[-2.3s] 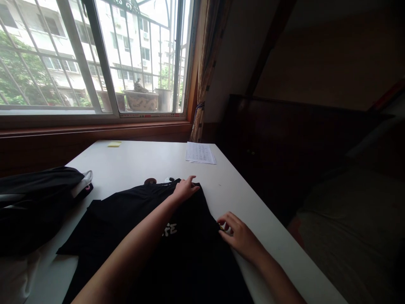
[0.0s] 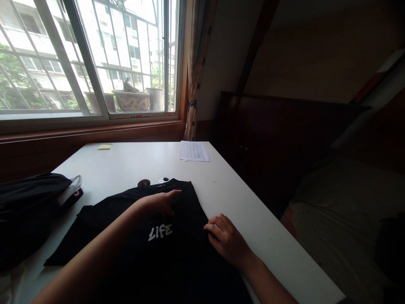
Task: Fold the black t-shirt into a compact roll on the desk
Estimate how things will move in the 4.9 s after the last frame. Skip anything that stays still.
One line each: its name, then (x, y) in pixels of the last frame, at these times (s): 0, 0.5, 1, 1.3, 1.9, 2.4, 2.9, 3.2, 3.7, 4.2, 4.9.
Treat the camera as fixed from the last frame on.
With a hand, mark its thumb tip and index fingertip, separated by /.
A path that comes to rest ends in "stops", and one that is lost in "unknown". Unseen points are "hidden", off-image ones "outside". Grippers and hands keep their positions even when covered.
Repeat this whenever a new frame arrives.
left hand: (170, 215)/(181, 191) (197, 200)/(202, 192) (184, 195)/(189, 190) (185, 190)/(188, 182) (193, 182)/(192, 177) (198, 189)/(201, 181) (196, 204)/(201, 193) (196, 198)/(201, 188) (190, 218)/(200, 205) (198, 214)/(205, 201) (199, 200)/(201, 187)
right hand: (213, 231)/(205, 230) (212, 237)/(207, 237) (216, 233)/(206, 228) (217, 229)/(208, 228) (219, 227)/(215, 227) (217, 229)/(209, 226) (210, 235)/(204, 232) (209, 243)/(202, 238) (212, 236)/(212, 239) (210, 241)/(202, 238) (211, 241)/(203, 241)

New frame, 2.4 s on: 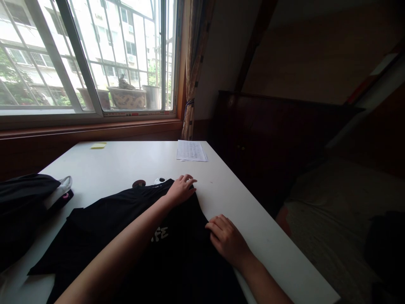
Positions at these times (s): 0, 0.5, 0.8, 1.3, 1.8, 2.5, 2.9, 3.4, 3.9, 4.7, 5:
left hand: (194, 190)/(198, 182) (192, 206)/(197, 194) (193, 200)/(198, 189) (186, 221)/(197, 207) (195, 216)/(202, 203) (195, 202)/(197, 188) stops
right hand: (213, 232)/(205, 229) (206, 239)/(201, 236) (205, 247)/(198, 242) (209, 239)/(209, 243) (207, 245)/(198, 242) (207, 245)/(199, 245) (210, 229)/(207, 232) (205, 238)/(209, 238) stops

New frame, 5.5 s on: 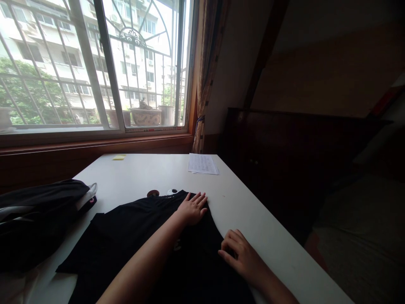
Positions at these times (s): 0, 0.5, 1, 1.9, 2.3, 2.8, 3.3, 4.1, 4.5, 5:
left hand: (208, 210)/(209, 198) (189, 214)/(194, 201) (118, 228)/(123, 212) (101, 222)/(98, 207) (97, 226)/(101, 207) (93, 224)/(96, 203) (97, 217)/(99, 202) (125, 285)/(143, 268) (97, 274)/(107, 252) (90, 273)/(101, 273)
right hand: (222, 250)/(225, 254) (224, 252)/(226, 256) (215, 237)/(207, 225) (196, 213)/(198, 200) (205, 207)/(203, 198) (209, 206)/(208, 197) (205, 203)/(202, 195) (142, 217)/(144, 201) (141, 213)/(142, 200) (137, 202)/(133, 195)

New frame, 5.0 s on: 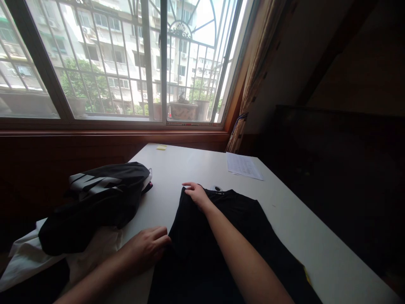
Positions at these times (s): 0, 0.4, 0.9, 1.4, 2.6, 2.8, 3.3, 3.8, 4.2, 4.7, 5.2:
left hand: (159, 245)/(167, 248) (161, 251)/(173, 251) (159, 248)/(171, 235) (156, 250)/(170, 245) (169, 250)/(164, 258) (168, 248)/(161, 257) (169, 250)/(177, 250) (172, 240)/(178, 240) (190, 217)/(195, 208) (195, 196)/(191, 187) (181, 191)/(179, 191)
right hand: (186, 192)/(182, 185) (187, 189)/(185, 187) (185, 197)/(189, 185) (195, 215)/(194, 194) (177, 209)/(177, 194) (177, 209)/(177, 194) (179, 207)/(179, 194) (240, 197)/(233, 193) (238, 205)/(233, 197) stops

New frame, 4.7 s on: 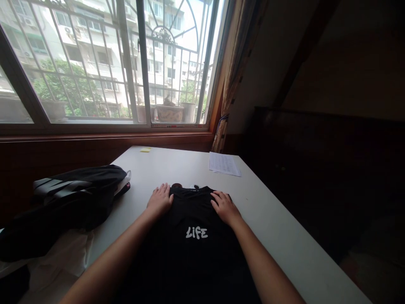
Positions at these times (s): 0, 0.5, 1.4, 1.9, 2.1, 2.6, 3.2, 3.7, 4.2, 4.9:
left hand: (173, 195)/(171, 186) (159, 191)/(158, 191) (160, 189)/(160, 185) (159, 185)/(158, 187) (159, 187)/(159, 185) (158, 186)/(158, 188) (158, 188)/(158, 185) (155, 189)/(156, 188) (154, 189)/(156, 188) (193, 192)/(196, 187)
right hand: (213, 201)/(210, 194) (214, 200)/(212, 195) (176, 186)/(178, 178) (177, 184)/(177, 181) (178, 183)/(177, 180) (177, 185)/(175, 180) (178, 185)/(175, 181) (177, 186)/(174, 186) (203, 178)/(200, 178) (219, 196)/(216, 194)

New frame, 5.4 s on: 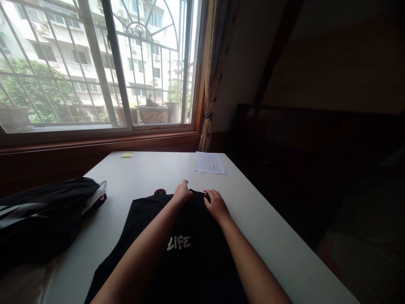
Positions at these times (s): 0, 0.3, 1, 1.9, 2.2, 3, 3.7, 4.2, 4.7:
left hand: (194, 189)/(191, 185) (196, 190)/(193, 185) (196, 189)/(194, 186) (191, 187)/(190, 188) (191, 190)/(196, 189) (198, 203)/(198, 192) (172, 193)/(174, 185) (136, 202)/(130, 204) (136, 198)/(132, 200)
right hand: (207, 198)/(203, 192) (208, 198)/(203, 192) (207, 198)/(203, 193) (204, 199)/(201, 194) (204, 199)/(201, 194) (212, 198)/(209, 194) (215, 196)/(215, 195) (214, 199)/(218, 201) (212, 197)/(214, 198)

